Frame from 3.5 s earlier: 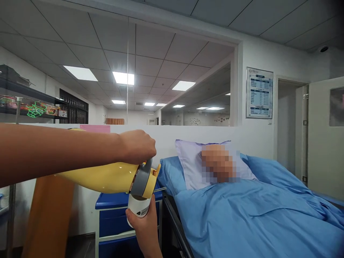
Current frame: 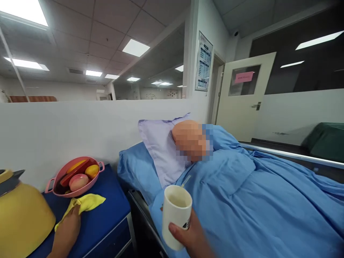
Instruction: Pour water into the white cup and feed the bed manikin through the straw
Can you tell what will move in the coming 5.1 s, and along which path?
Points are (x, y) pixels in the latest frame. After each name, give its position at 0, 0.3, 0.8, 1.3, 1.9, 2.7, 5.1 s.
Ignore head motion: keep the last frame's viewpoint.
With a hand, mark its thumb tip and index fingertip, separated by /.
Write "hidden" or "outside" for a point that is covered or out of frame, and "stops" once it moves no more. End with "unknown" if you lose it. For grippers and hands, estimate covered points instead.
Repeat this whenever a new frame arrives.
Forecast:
white cup with straw: (177, 216) (211, 188) (213, 176) (215, 176) (221, 177) (220, 177) (229, 168)
yellow cloth: (83, 206) (131, 196) (195, 172) (196, 172) (199, 179) (199, 180) (228, 162)
left hand: (86, 212)/(92, 206) (121, 195)/(124, 191) (178, 173)/(176, 171) (183, 175)/(183, 172) (187, 178)/(184, 174) (189, 179)/(185, 174) (214, 166)/(218, 160)
right hand: (169, 223)/(169, 202) (204, 188)/(201, 179) (211, 174)/(204, 171) (216, 175)/(204, 173) (222, 175)/(210, 175) (222, 171)/(209, 173) (229, 166)/(224, 157)

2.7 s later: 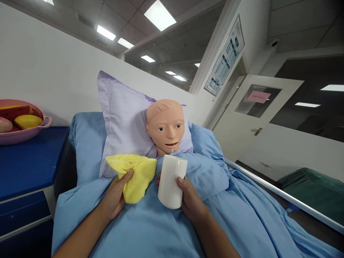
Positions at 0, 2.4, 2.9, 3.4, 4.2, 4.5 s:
white cup with straw: (172, 181) (192, 175) (190, 176) (192, 176) (193, 176) (186, 177)
yellow cloth: (135, 175) (176, 160) (176, 157) (186, 156) (182, 165) (175, 154)
left hand: (135, 171)/(137, 165) (173, 166)/(182, 160) (179, 162)/(185, 158) (188, 159)/(198, 157) (183, 163)/(193, 160) (180, 161)/(187, 155)
right hand: (177, 175)/(163, 173) (192, 172)/(194, 160) (190, 172)/(193, 160) (190, 172)/(192, 160) (188, 173)/(189, 160) (186, 173)/(187, 161)

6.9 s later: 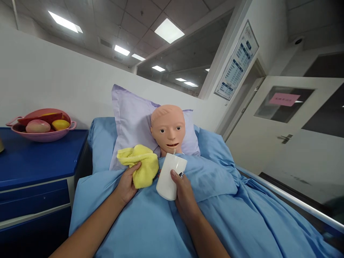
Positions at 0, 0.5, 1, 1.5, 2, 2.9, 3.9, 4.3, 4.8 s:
white cup with straw: (171, 176) (170, 177) (170, 177) (174, 178) (191, 176) (190, 177) (189, 177) (187, 180) (184, 177)
yellow cloth: (140, 163) (141, 164) (141, 164) (144, 164) (179, 147) (180, 150) (171, 151) (186, 152) (159, 164)
left hand: (142, 163)/(144, 158) (142, 163)/(145, 158) (142, 163)/(145, 158) (146, 162)/(145, 157) (185, 160)/(190, 151) (183, 159)/(189, 154) (177, 164)/(179, 161) (182, 155)/(190, 154) (148, 164)/(158, 165)
right hand: (171, 169)/(166, 167) (169, 170)/(165, 167) (169, 171)/(165, 166) (167, 176)/(171, 169) (188, 169)/(191, 163) (186, 168)/(189, 160) (183, 170)/(186, 162) (184, 169)/(187, 162) (179, 173)/(182, 168)

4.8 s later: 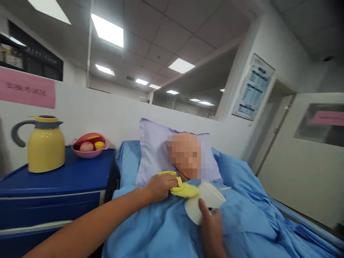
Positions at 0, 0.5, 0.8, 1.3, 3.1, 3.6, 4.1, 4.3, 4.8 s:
yellow thermos jug: (46, 146) (46, 146) (46, 146) (46, 146) (46, 146) (46, 146) (46, 146) (42, 150) (36, 151)
white cup with straw: (204, 203) (157, 187) (91, 169) (86, 161) (87, 163) (87, 163) (87, 162) (87, 161) (63, 167)
yellow cloth: (180, 186) (69, 176) (70, 173) (76, 173) (64, 171) stops
left hand: (170, 185)/(179, 187) (69, 169)/(73, 170) (65, 169)/(67, 165) (70, 170)/(72, 159) outside unknown
right hand: (199, 198)/(203, 194) (146, 184)/(156, 182) (90, 172)/(105, 165) (84, 164)/(97, 158) unknown

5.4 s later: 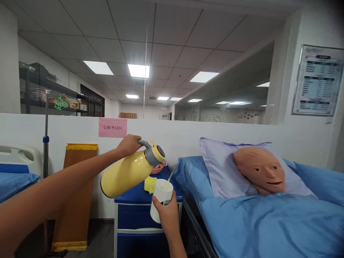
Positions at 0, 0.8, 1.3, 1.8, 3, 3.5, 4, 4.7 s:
yellow thermos jug: (131, 171) (133, 174) (136, 175) (140, 175) (134, 180) hidden hidden (135, 164)
white cup with straw: (162, 201) (156, 216) (156, 219) (158, 219) (151, 224) (163, 218) (160, 213) (152, 219)
left hand: (142, 143)/(138, 147) (158, 163)/(156, 162) (160, 166)/(158, 164) (164, 167)/(162, 164) (157, 171)/(155, 169) unknown
right hand: (155, 195)/(164, 188) (149, 207)/(158, 196) (148, 210)/(158, 199) (148, 211)/(158, 201) (145, 213)/(154, 202) (158, 214)/(164, 209) (155, 215)/(160, 209) (147, 221)/(152, 215)

